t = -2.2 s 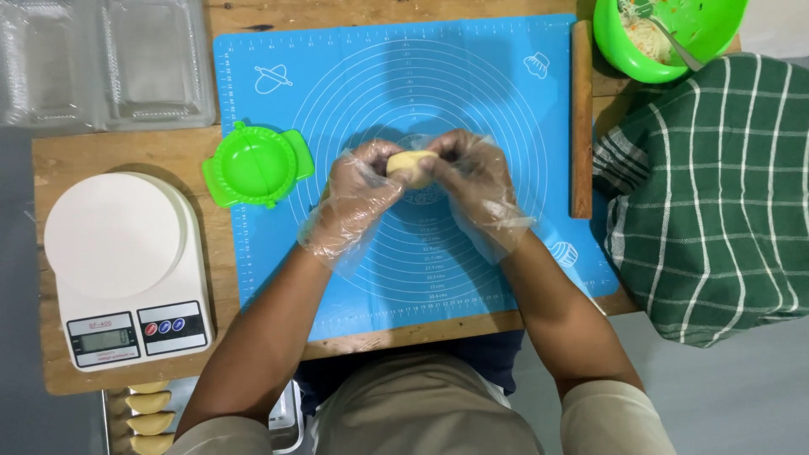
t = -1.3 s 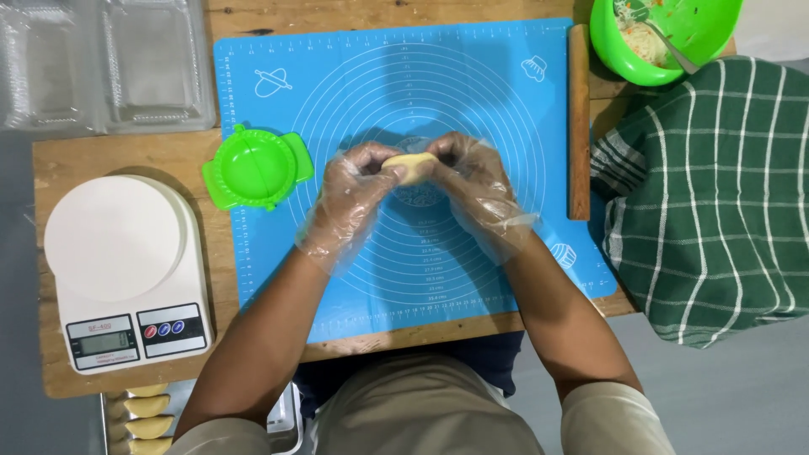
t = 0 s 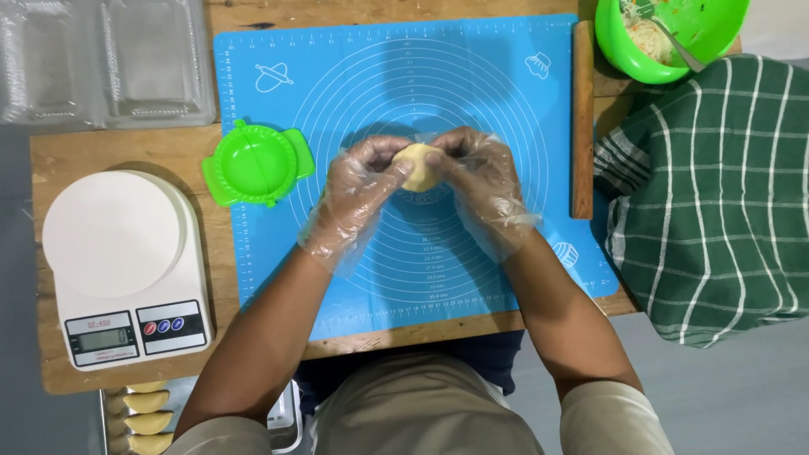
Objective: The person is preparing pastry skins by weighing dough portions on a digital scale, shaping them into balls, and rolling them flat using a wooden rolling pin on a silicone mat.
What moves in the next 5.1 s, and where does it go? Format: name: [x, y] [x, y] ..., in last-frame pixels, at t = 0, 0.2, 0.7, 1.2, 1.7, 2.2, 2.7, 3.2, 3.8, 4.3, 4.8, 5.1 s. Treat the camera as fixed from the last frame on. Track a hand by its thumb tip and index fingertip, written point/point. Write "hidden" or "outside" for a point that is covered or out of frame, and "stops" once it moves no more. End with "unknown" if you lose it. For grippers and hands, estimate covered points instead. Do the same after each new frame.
left hand: [419, 167]/[413, 148] [419, 167]/[415, 153] [417, 161]/[416, 153] [419, 166]/[413, 149] [419, 170]/[415, 146] [418, 172]/[412, 155] [419, 173]/[414, 158] [428, 173]/[414, 154] [410, 156]/[405, 134] [413, 158]/[406, 140] [416, 159]/[404, 134] [411, 166]/[402, 130]
right hand: [416, 154]/[423, 146] [415, 161]/[421, 148] [412, 158]/[418, 153] [412, 149]/[420, 147] [404, 165]/[410, 152] [417, 154]/[425, 151] [424, 151]/[430, 149] [418, 154]/[426, 144] [417, 152]/[423, 146] [414, 156]/[424, 142] [426, 144]/[432, 139] [409, 160]/[420, 147]

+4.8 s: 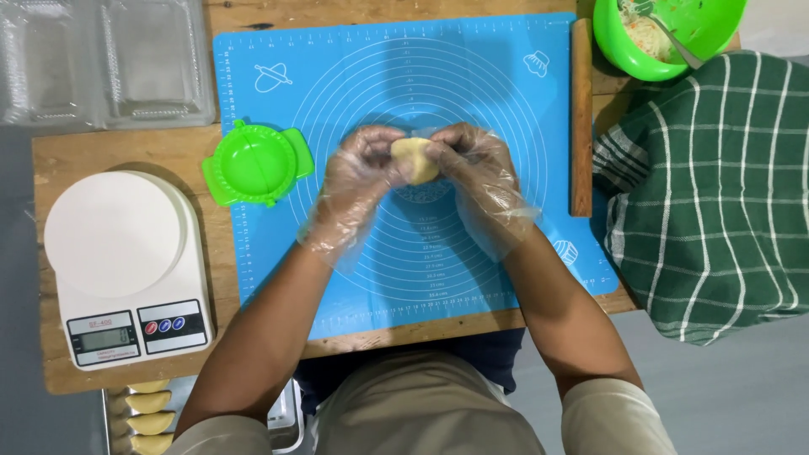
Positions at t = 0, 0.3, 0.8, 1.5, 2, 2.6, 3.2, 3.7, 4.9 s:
wooden rolling pin: [582, 118] [582, 118] [582, 118] [582, 118] [582, 118] [582, 118] [585, 119] [518, 84] [426, 170]
left hand: [414, 158]/[402, 134] [410, 165]/[400, 129] [411, 171]/[414, 156] [406, 172]/[410, 147] [398, 154]/[397, 149] [405, 156]/[393, 154] [439, 201]/[438, 146] [377, 145]/[366, 95] [374, 182]/[388, 142]
right hand: [424, 143]/[430, 138] [407, 158]/[418, 146] [409, 155]/[415, 149] [412, 156]/[418, 153] [415, 160]/[431, 137] [439, 149]/[437, 139] [590, 108]/[585, 107] [539, 114]/[534, 99] [453, 180]/[467, 120]

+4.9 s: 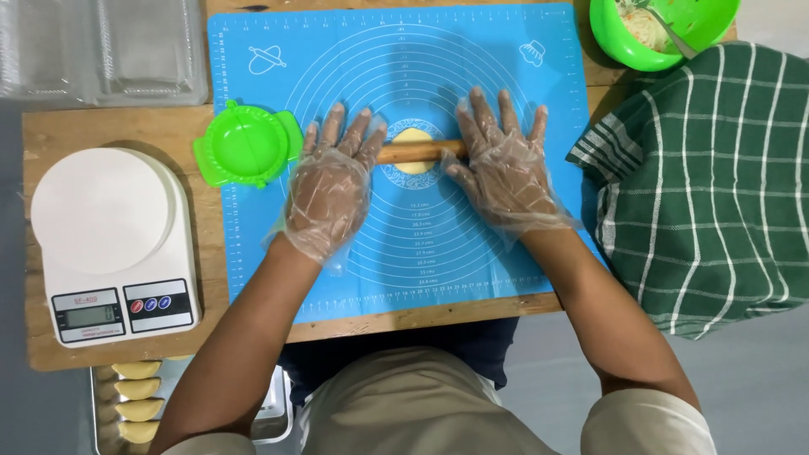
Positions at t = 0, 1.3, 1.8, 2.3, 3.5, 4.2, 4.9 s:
wooden rolling pin: [417, 152] [416, 150] [417, 123] [412, 145] [415, 140] [413, 168] [415, 183]
left hand: [367, 166]/[382, 126] [386, 162]/[379, 112] [383, 96]/[370, 43] [385, 149]/[371, 95] [388, 152]/[372, 121] [374, 198]/[381, 155] [391, 179]/[376, 181]
right hand: [446, 165]/[461, 105] [454, 135]/[458, 84] [444, 70]/[463, 20] [443, 125]/[465, 69] [446, 88]/[462, 48] [443, 166]/[458, 114] [461, 194]/[473, 151]

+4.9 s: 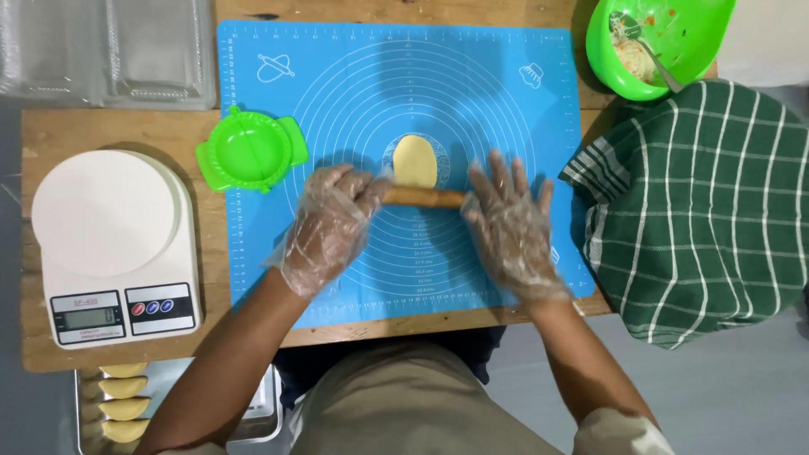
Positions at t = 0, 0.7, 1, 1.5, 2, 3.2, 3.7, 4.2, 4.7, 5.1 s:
wooden rolling pin: [420, 196] [422, 166] [428, 185] [417, 181] [418, 146] [420, 198] [421, 151] [424, 181] [429, 204] [421, 167]
left hand: [395, 190]/[380, 190] [374, 175]/[391, 149] [368, 204]/[395, 186] [371, 188]/[372, 166] [381, 116]/[379, 69] [381, 224]/[379, 179] [391, 127]/[378, 80] [403, 191]/[400, 146] [400, 236]/[398, 191] [392, 148]/[373, 98]
right hand: [461, 207]/[472, 165] [463, 150]/[474, 111] [467, 197]/[484, 147] [471, 175]/[479, 137] [459, 104]/[475, 61] [459, 214]/[470, 168] [450, 111]/[457, 69] [458, 180]/[467, 136] [461, 230]/[471, 176] [449, 133]/[463, 87]

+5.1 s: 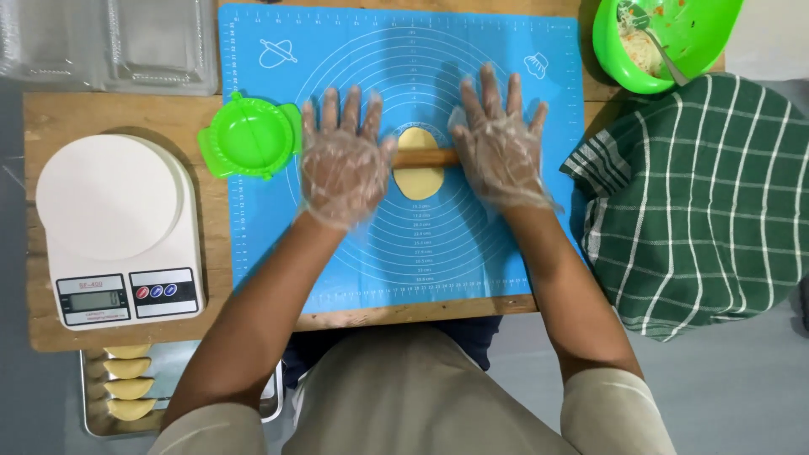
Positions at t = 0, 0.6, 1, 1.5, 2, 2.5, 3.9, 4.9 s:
wooden rolling pin: [423, 157] [416, 164] [416, 186] [420, 186] [423, 151] [425, 121] [424, 155] [422, 175]
left hand: [394, 138]/[377, 86] [387, 148]/[379, 97] [384, 205]/[380, 157] [392, 198]/[391, 152] [396, 112]/[380, 60] [393, 63]/[375, 17] [408, 145]/[389, 84] [404, 196]/[397, 142]
right hand: [452, 123]/[467, 76] [448, 146]/[471, 99] [446, 191]/[466, 147] [464, 188]/[473, 144] [455, 116]/[474, 67] [458, 52]/[477, 12] [448, 160]/[462, 105] [452, 190]/[466, 147]

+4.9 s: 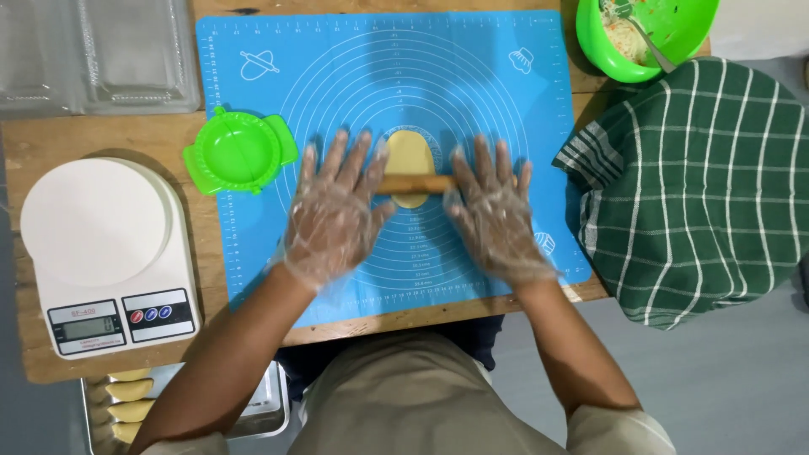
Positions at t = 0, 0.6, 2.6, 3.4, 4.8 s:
pale yellow dough piece: [408, 168] [408, 168] [408, 168] [408, 168] [433, 175]
wooden rolling pin: [412, 183] [409, 140] [414, 185] [414, 218] [547, 76]
left hand: [396, 206]/[385, 151] [391, 107]/[370, 52] [390, 207]/[381, 154] [368, 228]/[381, 193] [435, 145]/[438, 152]
right hand: [444, 196]/[455, 151] [429, 110]/[440, 61] [438, 192]/[458, 143] [463, 230]/[454, 201] [554, 100]/[542, 80]

